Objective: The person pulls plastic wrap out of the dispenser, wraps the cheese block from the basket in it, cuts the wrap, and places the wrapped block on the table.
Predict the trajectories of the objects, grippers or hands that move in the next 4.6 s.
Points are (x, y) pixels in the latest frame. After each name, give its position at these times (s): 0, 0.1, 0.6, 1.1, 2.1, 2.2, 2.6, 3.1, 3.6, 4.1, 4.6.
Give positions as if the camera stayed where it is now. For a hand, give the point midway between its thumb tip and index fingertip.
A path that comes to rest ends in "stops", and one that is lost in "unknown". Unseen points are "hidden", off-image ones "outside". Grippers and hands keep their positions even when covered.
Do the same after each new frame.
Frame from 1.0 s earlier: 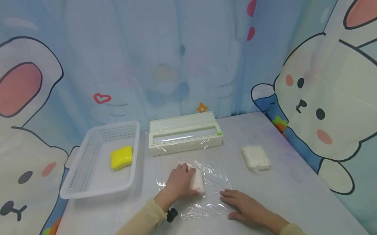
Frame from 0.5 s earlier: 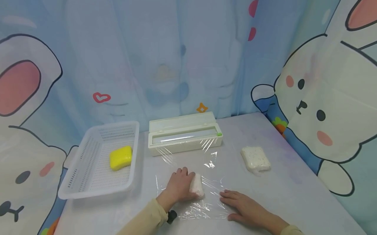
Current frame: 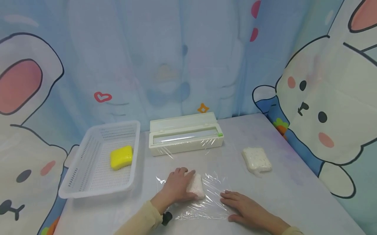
clear plastic wrap sheet: (197, 187) (197, 187) (197, 187) (197, 187) (193, 184) (193, 184) (191, 180) (191, 176) stops
left hand: (206, 182) (203, 181) (175, 216) (175, 217) (174, 211) (174, 211) (173, 200) (174, 191) stops
right hand: (232, 207) (232, 206) (232, 207) (232, 209) (234, 205) (234, 203) (233, 190) (232, 181) (231, 182) (231, 185) (236, 185)

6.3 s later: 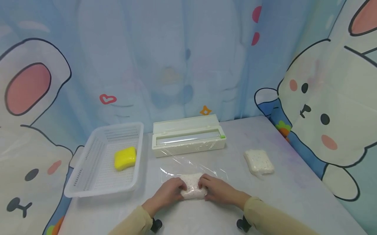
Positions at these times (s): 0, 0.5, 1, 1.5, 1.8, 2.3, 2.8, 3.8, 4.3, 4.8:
white and tan toast-shaped block: (193, 186) (192, 182) (190, 171) (189, 166) (190, 164) (189, 161) stops
clear plastic wrap sheet: (193, 176) (192, 172) (190, 166) (189, 163) (190, 161) stops
left hand: (195, 192) (194, 183) (191, 164) (189, 157) (187, 154) (190, 156) (186, 155) (189, 156) (187, 156) (172, 144)
right hand: (212, 191) (211, 180) (209, 162) (208, 155) (208, 155) (209, 153) (214, 154) (210, 157) stops

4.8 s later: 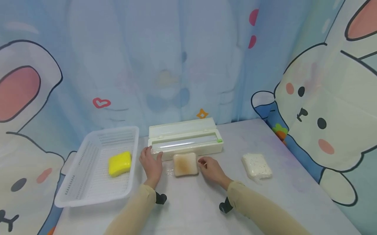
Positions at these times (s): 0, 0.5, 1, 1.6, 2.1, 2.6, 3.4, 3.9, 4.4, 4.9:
green sliding cutter tab: (220, 140) (220, 140) (220, 140) (220, 139) (220, 140) (219, 140) (217, 141) (214, 141) (212, 141) (210, 142)
right hand: (210, 162) (212, 163) (221, 154) (229, 140) (228, 140) (228, 140) (226, 140) (222, 141) (221, 141) (219, 141)

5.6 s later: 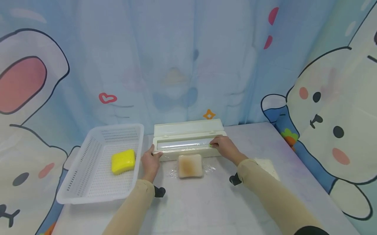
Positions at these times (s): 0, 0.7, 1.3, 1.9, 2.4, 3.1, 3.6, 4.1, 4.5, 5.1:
green sliding cutter tab: (212, 145) (198, 146) (194, 146) (187, 147) (179, 149) (165, 150) (156, 150) stops
right hand: (221, 144) (206, 145) (203, 146) (196, 146) (188, 147) (175, 148) (168, 148) (168, 147) (195, 139) (222, 147)

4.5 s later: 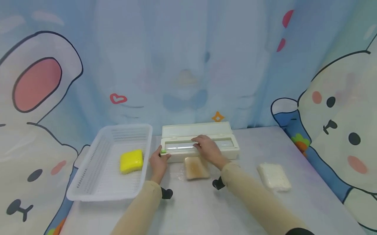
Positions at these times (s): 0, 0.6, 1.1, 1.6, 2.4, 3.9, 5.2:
white and tan toast-shaped block: (197, 168) (197, 168) (197, 168) (197, 168) (197, 168) (196, 170) (202, 180)
clear plastic wrap sheet: (194, 168) (203, 169) (204, 170) (203, 171) (204, 176) (203, 173) (212, 194)
left hand: (176, 148) (176, 149) (176, 153) (180, 161) (194, 173) (194, 166) (212, 169)
right hand: (203, 142) (230, 150) (232, 152) (232, 160) (223, 171) (217, 163) (221, 180)

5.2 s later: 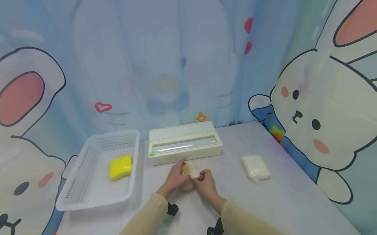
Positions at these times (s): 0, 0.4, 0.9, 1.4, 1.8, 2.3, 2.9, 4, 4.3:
white and tan toast-shaped block: (189, 175) (193, 178) (195, 178) (192, 180) (191, 179) (192, 180) (191, 170) (194, 182) (194, 182)
clear plastic wrap sheet: (189, 176) (194, 179) (195, 179) (192, 181) (191, 181) (192, 182) (191, 170) (194, 183) (194, 183)
left hand: (199, 166) (207, 176) (204, 175) (199, 177) (196, 177) (196, 178) (192, 163) (195, 179) (193, 177)
right hand: (208, 175) (209, 182) (206, 175) (205, 178) (205, 178) (205, 177) (207, 161) (210, 170) (210, 167)

